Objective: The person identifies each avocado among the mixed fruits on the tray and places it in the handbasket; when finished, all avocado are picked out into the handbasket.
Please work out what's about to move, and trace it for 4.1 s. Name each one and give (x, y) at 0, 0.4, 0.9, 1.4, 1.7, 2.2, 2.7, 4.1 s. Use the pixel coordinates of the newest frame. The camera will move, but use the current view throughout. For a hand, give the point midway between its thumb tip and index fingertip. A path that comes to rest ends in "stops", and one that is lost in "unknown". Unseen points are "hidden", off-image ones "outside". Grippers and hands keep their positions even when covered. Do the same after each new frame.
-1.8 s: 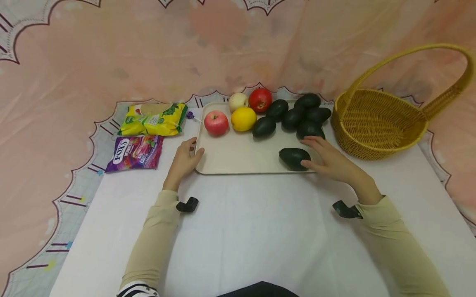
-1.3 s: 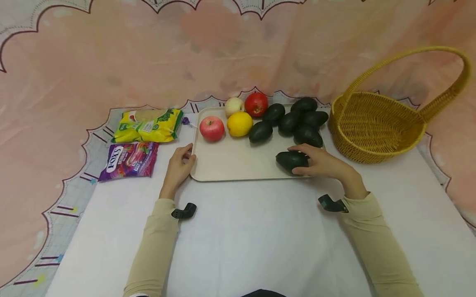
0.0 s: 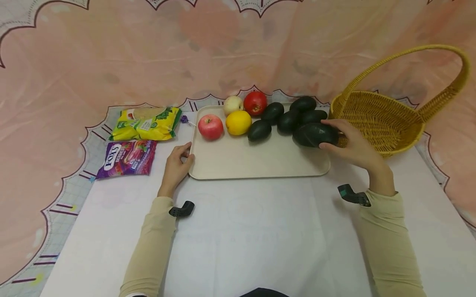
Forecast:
dark green avocado: (321, 134) (336, 131) (356, 128) (366, 132) (363, 135) (360, 138) stops
right hand: (316, 135) (331, 131) (353, 127) (362, 127) (357, 131) (354, 136) (356, 129) (303, 133)

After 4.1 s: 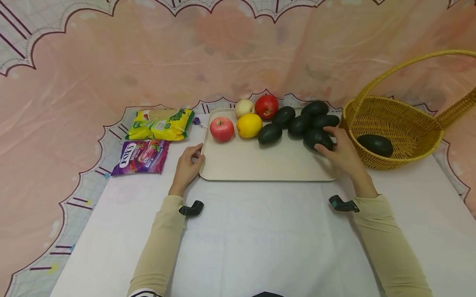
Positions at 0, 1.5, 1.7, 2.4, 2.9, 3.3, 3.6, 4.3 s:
dark green avocado: (318, 140) (338, 127) (345, 125) (373, 123) (395, 126) (396, 130) (403, 132) (395, 138)
right hand: (315, 137) (330, 125) (338, 123) (369, 121) (393, 123) (393, 127) (401, 127) (395, 133)

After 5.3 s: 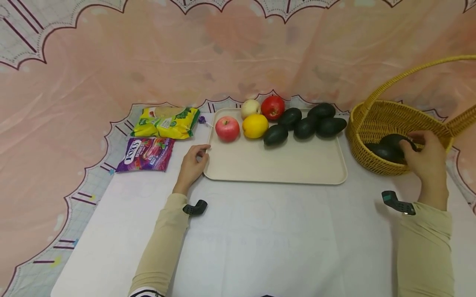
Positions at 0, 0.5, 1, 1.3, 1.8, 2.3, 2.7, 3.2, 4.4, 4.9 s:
dark green avocado: (331, 127) (331, 127) (331, 127) (331, 127) (331, 127) (327, 127) (325, 128) (328, 133) (342, 134) (353, 134)
right hand: (400, 137) (384, 130) (359, 133) (342, 136) (326, 133) (317, 127) (317, 127) (318, 133) (333, 130) (346, 130)

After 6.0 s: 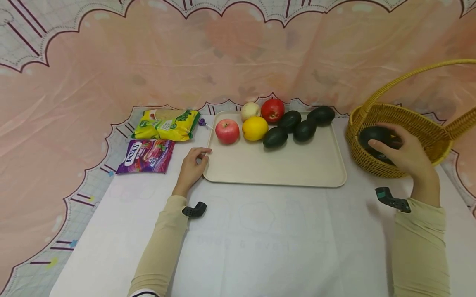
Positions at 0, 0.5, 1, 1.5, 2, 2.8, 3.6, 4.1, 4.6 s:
right hand: (370, 133) (372, 130) (364, 133) (363, 135) (363, 135) (353, 132) (313, 136) (298, 134) (296, 135)

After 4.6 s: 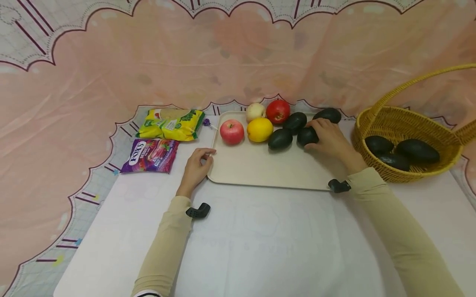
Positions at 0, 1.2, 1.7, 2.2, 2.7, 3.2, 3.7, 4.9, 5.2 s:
dark green avocado: (309, 136) (328, 137) (345, 132) (368, 126) (386, 124) (395, 126) (391, 131) (377, 124) (377, 125)
right hand: (301, 137) (318, 136) (334, 130) (357, 124) (377, 121) (387, 121) (383, 124) (365, 122) (365, 122)

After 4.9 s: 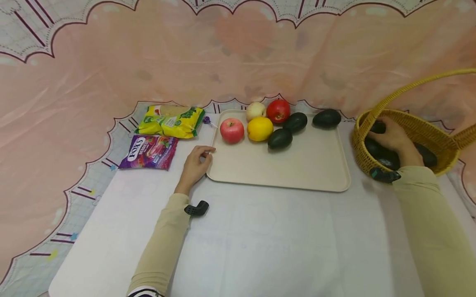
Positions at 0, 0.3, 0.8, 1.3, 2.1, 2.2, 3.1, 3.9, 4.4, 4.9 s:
dark green avocado: (280, 139) (280, 139) (280, 139) (280, 139) (280, 139) (280, 139) (280, 140) (281, 145) (294, 143) (319, 134)
right hand: (365, 124) (365, 124) (372, 123) (372, 128) (333, 140) (326, 141) (279, 141) (273, 145) (289, 143) (314, 132)

